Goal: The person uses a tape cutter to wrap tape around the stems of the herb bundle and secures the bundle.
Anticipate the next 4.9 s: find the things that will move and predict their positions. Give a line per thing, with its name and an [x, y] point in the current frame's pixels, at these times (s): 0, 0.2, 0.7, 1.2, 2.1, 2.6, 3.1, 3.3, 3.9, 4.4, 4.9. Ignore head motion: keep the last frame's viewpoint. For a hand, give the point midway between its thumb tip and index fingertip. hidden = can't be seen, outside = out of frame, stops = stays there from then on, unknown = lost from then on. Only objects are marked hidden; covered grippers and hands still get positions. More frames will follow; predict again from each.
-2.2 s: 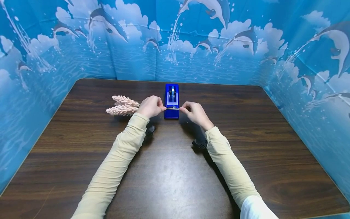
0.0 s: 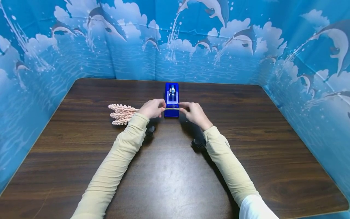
bundle of pink flowering herb stems: [135, 113] [135, 113] [133, 113] [134, 113] [128, 112] [127, 108] [135, 99] [146, 83] [149, 79] [149, 91] [151, 103]
left hand: [160, 109] [161, 109] [159, 110] [159, 111] [158, 111] [156, 112] [163, 105] [166, 99] [158, 101] [148, 106] [149, 115]
right hand: [175, 107] [175, 107] [175, 108] [175, 109] [171, 106] [169, 112] [169, 112] [170, 106] [160, 113] [152, 129] [154, 142]

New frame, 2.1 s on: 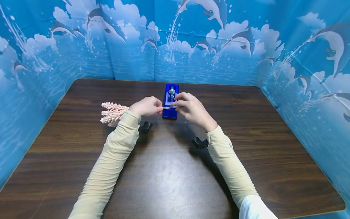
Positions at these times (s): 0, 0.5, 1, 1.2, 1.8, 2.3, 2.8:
bundle of pink flowering herb stems: [127, 113] [126, 108] [134, 99] [145, 83] [148, 79] [148, 92] [150, 103]
left hand: [157, 111] [155, 113] [162, 105] [165, 99] [157, 101] [147, 106] [148, 116]
right hand: [170, 107] [168, 112] [168, 112] [169, 107] [159, 113] [151, 130] [152, 142]

